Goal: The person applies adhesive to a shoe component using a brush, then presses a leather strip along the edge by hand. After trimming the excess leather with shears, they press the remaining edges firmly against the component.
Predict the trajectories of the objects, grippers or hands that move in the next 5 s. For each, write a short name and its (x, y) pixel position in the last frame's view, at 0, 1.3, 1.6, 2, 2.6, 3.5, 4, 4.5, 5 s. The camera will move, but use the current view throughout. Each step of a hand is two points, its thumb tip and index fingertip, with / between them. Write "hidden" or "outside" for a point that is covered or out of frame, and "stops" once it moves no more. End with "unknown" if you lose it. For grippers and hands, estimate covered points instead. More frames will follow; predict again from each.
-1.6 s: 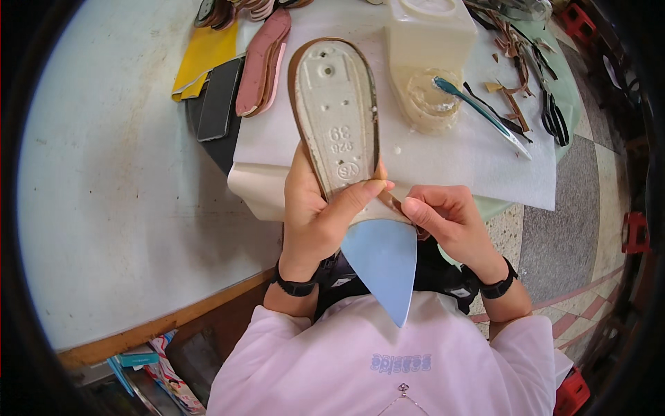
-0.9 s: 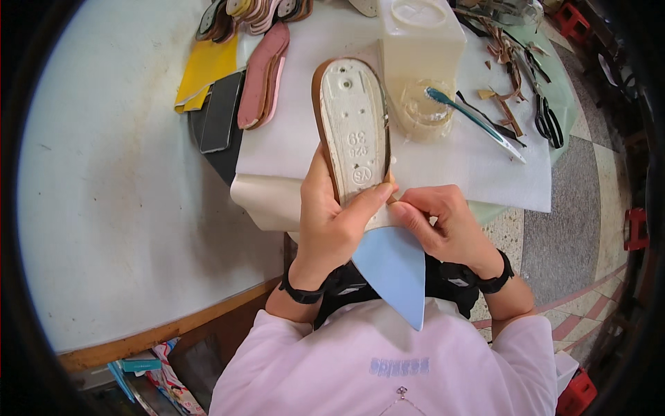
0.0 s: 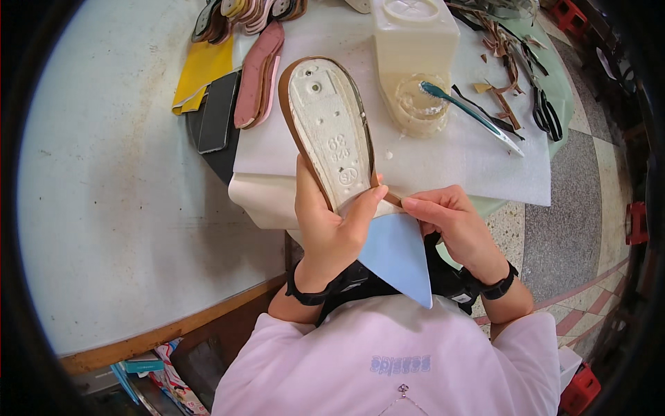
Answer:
white shoe insole with blue pointed toe: (353, 185) (365, 213) (384, 211) (392, 198) (408, 197) (448, 214) (471, 232) (479, 234) (478, 182)
brown leather strip: (393, 199) (407, 191) (414, 182) (442, 198) (456, 199) (463, 184) (519, 187) (517, 168) (501, 112)
left hand: (378, 186)/(339, 142) (389, 197)/(398, 186) (397, 186)/(401, 178) (416, 202)/(422, 189) (441, 198)/(452, 181) (460, 190)/(473, 172) (485, 204)/(496, 188) (494, 206)/(508, 192) (489, 173)/(499, 165)
right hand: (407, 198)/(394, 218) (417, 198)/(418, 203) (435, 190)/(432, 189) (458, 211)/(467, 189) (468, 208)/(476, 185) (481, 198)/(486, 199) (547, 157)/(526, 158) (542, 159)/(527, 139) (542, 106)/(546, 106)

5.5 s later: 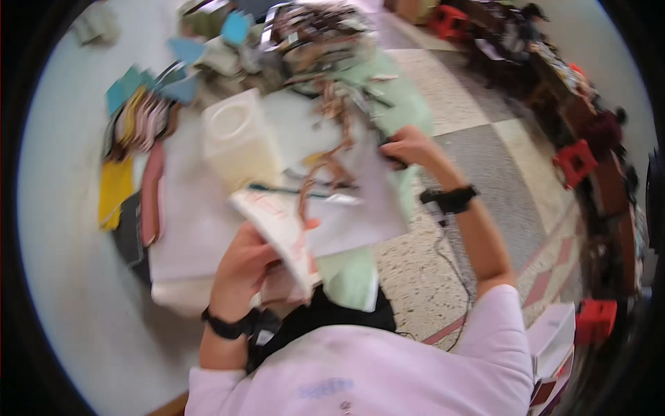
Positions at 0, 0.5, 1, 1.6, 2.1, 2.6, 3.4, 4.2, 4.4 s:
white shoe insole with blue pointed toe: (286, 255) (250, 246) (288, 228) (306, 199) (308, 186) (236, 257) (235, 253) (232, 244) (245, 242)
brown leather strip: (310, 177) (292, 168) (329, 168) (346, 160) (304, 159) (266, 159) stops
black-handled shears: (387, 146) (413, 220) (390, 259) (385, 240) (387, 232) (399, 149) hidden (351, 172) (351, 172)
left hand: (291, 245)/(305, 229) (246, 242)/(271, 225) (295, 218)/(317, 222) (319, 204)/(336, 217) (318, 192)/(336, 203) (240, 229)/(249, 225) (213, 241)/(216, 238) (209, 234)/(216, 233) (213, 239)/(223, 233)
right hand: (382, 150)/(391, 159) (464, 265)/(411, 248) (464, 280)/(411, 291) (454, 251)/(410, 269) (437, 262)/(417, 258) (394, 185)/(414, 184) (311, 181)/(322, 170) (252, 241)/(249, 236) (257, 232)/(254, 233)

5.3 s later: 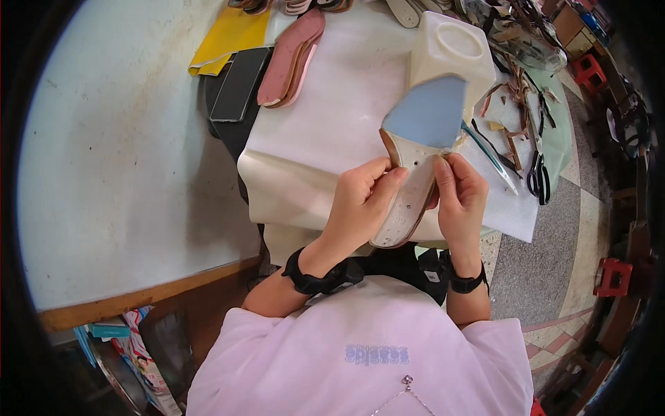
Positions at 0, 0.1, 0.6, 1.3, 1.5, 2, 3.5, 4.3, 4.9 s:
white shoe insole with blue pointed toe: (416, 166) (412, 165) (425, 158) (415, 145) (413, 144) (420, 109) (417, 86) (418, 87) (405, 90)
left hand: (401, 170)/(401, 182) (398, 168)/(393, 185) (402, 187)/(405, 200) (393, 189)/(398, 191) (392, 186)/(396, 189) (390, 144)/(389, 160) (382, 158)/(398, 144) (399, 181)/(405, 171) (391, 168)/(397, 161)
right hand: (437, 162)/(427, 158) (435, 162)/(428, 159) (446, 156)/(434, 158) (432, 168)/(419, 172) (425, 170)/(417, 169) (423, 155)/(414, 145) (428, 182)/(412, 189) (427, 183)/(411, 185) (418, 185)/(405, 193)

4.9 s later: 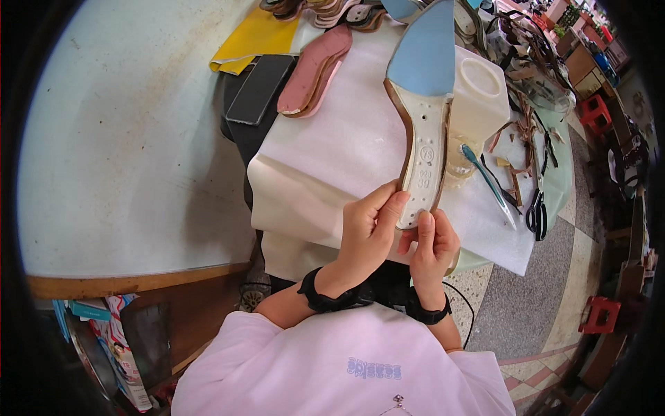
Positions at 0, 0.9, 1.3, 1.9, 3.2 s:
white shoe insole with blue pointed toe: (424, 119) (403, 124) (405, 126) (394, 126) (386, 181)
left hand: (402, 192)/(408, 186) (387, 180)/(399, 188) (390, 176)/(401, 178) (373, 200)/(380, 194) (375, 185)/(376, 189)
right hand: (424, 211)/(410, 218) (415, 215)/(402, 226) (413, 215)/(402, 225) (401, 218)/(401, 226) (400, 221)/(396, 226)

